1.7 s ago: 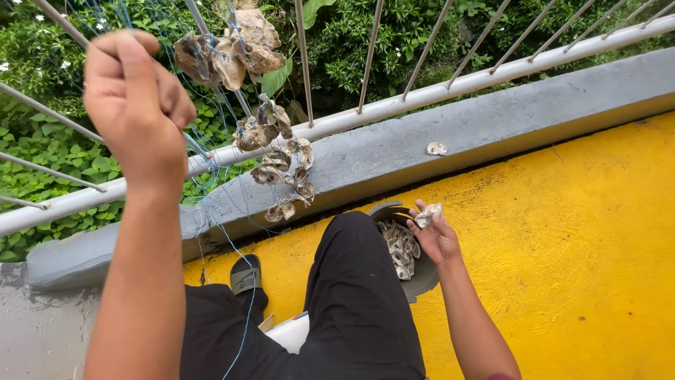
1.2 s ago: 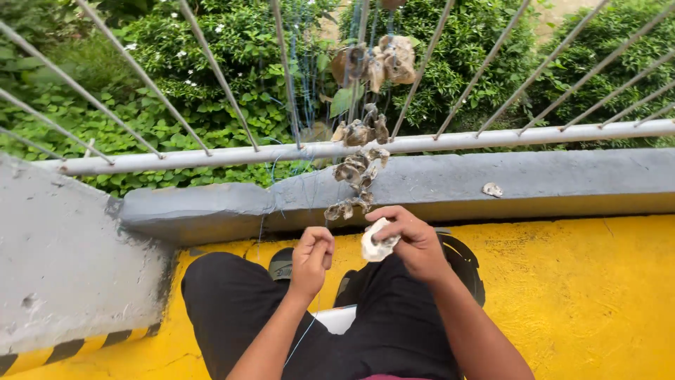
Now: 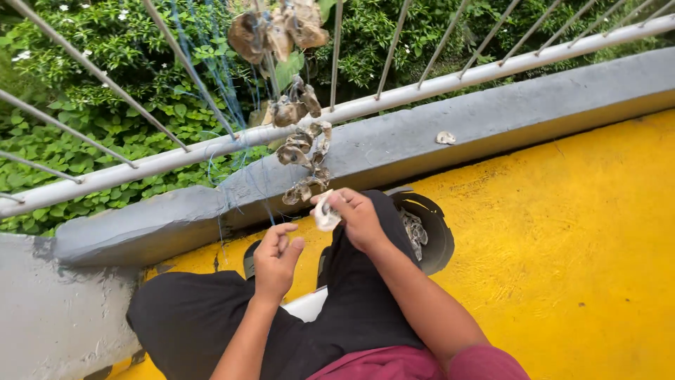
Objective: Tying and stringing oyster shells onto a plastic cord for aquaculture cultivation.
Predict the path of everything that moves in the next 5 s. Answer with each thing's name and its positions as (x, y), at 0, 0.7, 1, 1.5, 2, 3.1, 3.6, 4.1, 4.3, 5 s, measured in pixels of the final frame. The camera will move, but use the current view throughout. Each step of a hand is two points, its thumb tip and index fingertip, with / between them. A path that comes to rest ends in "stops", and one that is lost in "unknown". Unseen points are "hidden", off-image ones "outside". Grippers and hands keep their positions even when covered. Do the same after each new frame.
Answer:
blue plastic cord: (270, 216) (234, 205) (229, 200) (222, 205) (224, 206) (227, 206) (232, 206) (232, 205) (224, 205) (216, 201)
round tan oyster shell: hidden hidden hidden hidden (399, 222) (368, 152) stops
left hand: (300, 238)/(293, 233) (248, 219)/(251, 224) (246, 215)/(247, 221) (240, 219)/(242, 226) (242, 222)/(245, 228) (247, 224)/(251, 231) (250, 222)/(254, 228) (252, 220)/(255, 227) (247, 221)/(251, 228) (242, 216)/(245, 223)
right hand: (333, 200)/(323, 201) (406, 241)/(413, 241) (395, 242)/(389, 234) (391, 253)/(388, 250) (403, 230)/(401, 235) (376, 149)/(380, 147) (382, 152)/(383, 133) (384, 236)/(383, 234) (383, 245)/(381, 239) (378, 223)/(382, 218)

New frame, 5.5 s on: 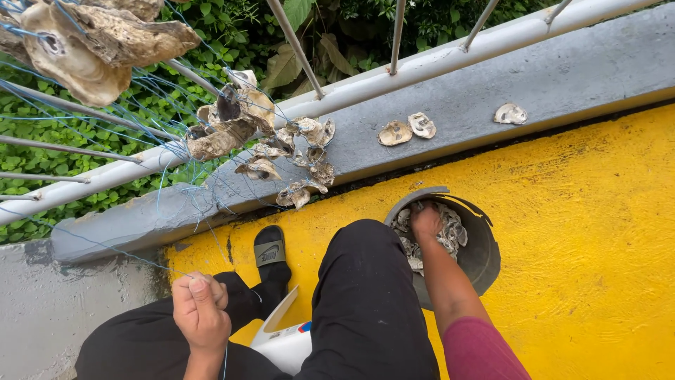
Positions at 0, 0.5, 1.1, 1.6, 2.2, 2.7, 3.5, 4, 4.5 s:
blue plastic cord: (158, 266) (173, 263) (166, 269) (172, 270) (171, 270) (174, 270) (175, 269) (179, 266) (182, 268)
left hand: (200, 282)/(207, 287) (203, 277)/(211, 281) (199, 281)/(206, 286) (201, 283)/(209, 288) (203, 283)/(211, 287) (204, 281)/(211, 285) (209, 279)/(217, 284) (213, 277)/(220, 281) (215, 277)/(222, 282)
right hand: (415, 205)/(424, 202) (448, 205)/(439, 201) (422, 211)/(424, 206) (434, 231)/(430, 227) (452, 226)/(458, 224) (455, 229)/(454, 232) (456, 213)/(451, 217) (452, 210)/(459, 218) (450, 218)/(450, 221)

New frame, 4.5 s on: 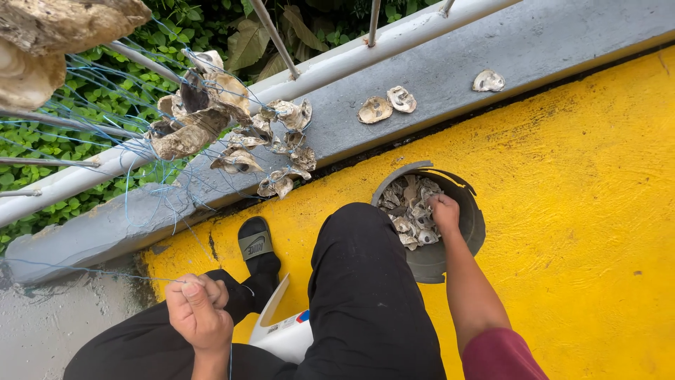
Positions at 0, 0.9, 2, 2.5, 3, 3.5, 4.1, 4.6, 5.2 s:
blue plastic cord: (156, 279) (186, 250) (258, 366) (282, 363) outside (270, 349) (265, 339) (266, 342) (280, 335)
small white oyster shell with dark spot: hidden hidden (352, 202) (291, 280) (295, 285) (299, 288) (286, 276) (285, 272) (288, 279)
small brown oyster shell: hidden (322, 125) (230, 242) (230, 242) (230, 242) (230, 242) (340, 128) (322, 149) (263, 307)
left hand: (193, 285)/(202, 288) (215, 286)/(225, 286) (235, 280)/(248, 277) (290, 287)/(296, 278) (292, 290)/(293, 285) (297, 290)/(292, 293) (282, 283)/(271, 249) (285, 283)/(288, 262) (281, 259)/(294, 262)
right hand: (429, 199)/(430, 202) (338, 124)/(344, 121) (352, 151)/(323, 156) (299, 231)/(274, 245) (246, 308)/(239, 288) (283, 279)/(280, 275) (341, 119)/(361, 105) (337, 127)/(342, 130) (289, 254)/(295, 250)

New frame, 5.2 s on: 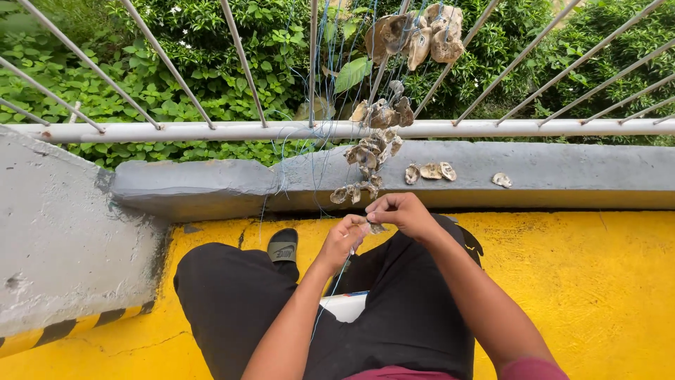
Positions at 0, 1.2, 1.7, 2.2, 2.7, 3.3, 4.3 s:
blue plastic cord: (332, 290) (425, 295) (481, 283) (539, 270) (463, 255) (469, 273) (426, 256)
small white oyster shell with dark spot: (356, 244) (305, 251) (371, 274) (342, 292) (363, 314) (360, 308) (380, 283)
small brown oyster shell: (374, 225) (332, 237) (404, 272) (356, 281) (382, 308) (390, 302) (397, 303)
left hand: (360, 224)/(364, 233) (321, 233)/(324, 231) (396, 261)/(400, 256) (356, 269)/(347, 239) (375, 285)/(377, 263) (369, 276)/(387, 274) (385, 296)/(380, 281)
right hand: (373, 217)/(376, 218) (514, 348)/(517, 365) unknown

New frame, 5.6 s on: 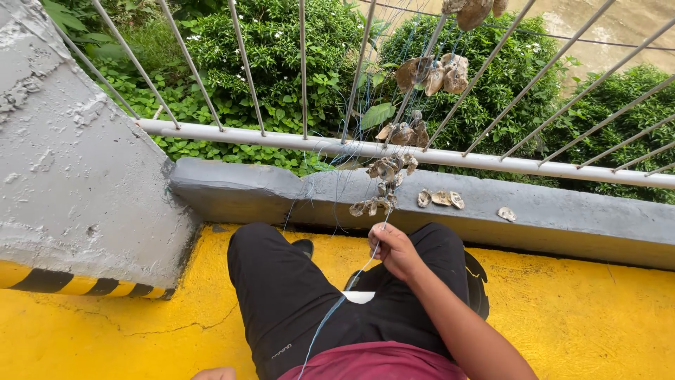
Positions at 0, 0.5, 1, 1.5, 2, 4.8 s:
blue plastic cord: (343, 296) (339, 266) (320, 276) (435, 232) (516, 207) (464, 109)
small brown oyster shell: (378, 243) (422, 113) (420, 119) (456, 124) outside outside
right hand: (379, 228)/(377, 232) (416, 112)/(413, 114) (422, 123)/(409, 133) (458, 138)/(450, 151) (531, 124)/(511, 131) unknown

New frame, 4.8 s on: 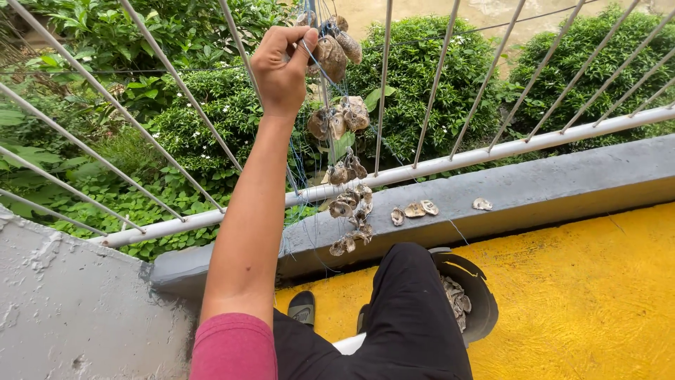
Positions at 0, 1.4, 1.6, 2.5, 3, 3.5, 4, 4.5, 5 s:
blue plastic cord: (364, 142) (408, 268) (390, 293) (396, 129) (357, 254) (444, 209) (406, 270) (381, 257) (327, 141)
small brown oyster shell: (301, 44) (299, 47) (299, 52) (297, 56) (307, 63) (308, 66) (306, 65) (302, 67) (296, 67)
left hand: (313, 33)/(310, 34) (295, 29)/(297, 25) (303, 33)/(304, 32) (300, 37)/(303, 36) (308, 42)/(308, 41) (311, 49)/(313, 47) (305, 43)/(314, 38) (304, 43)/(307, 50) (302, 44)/(306, 51)

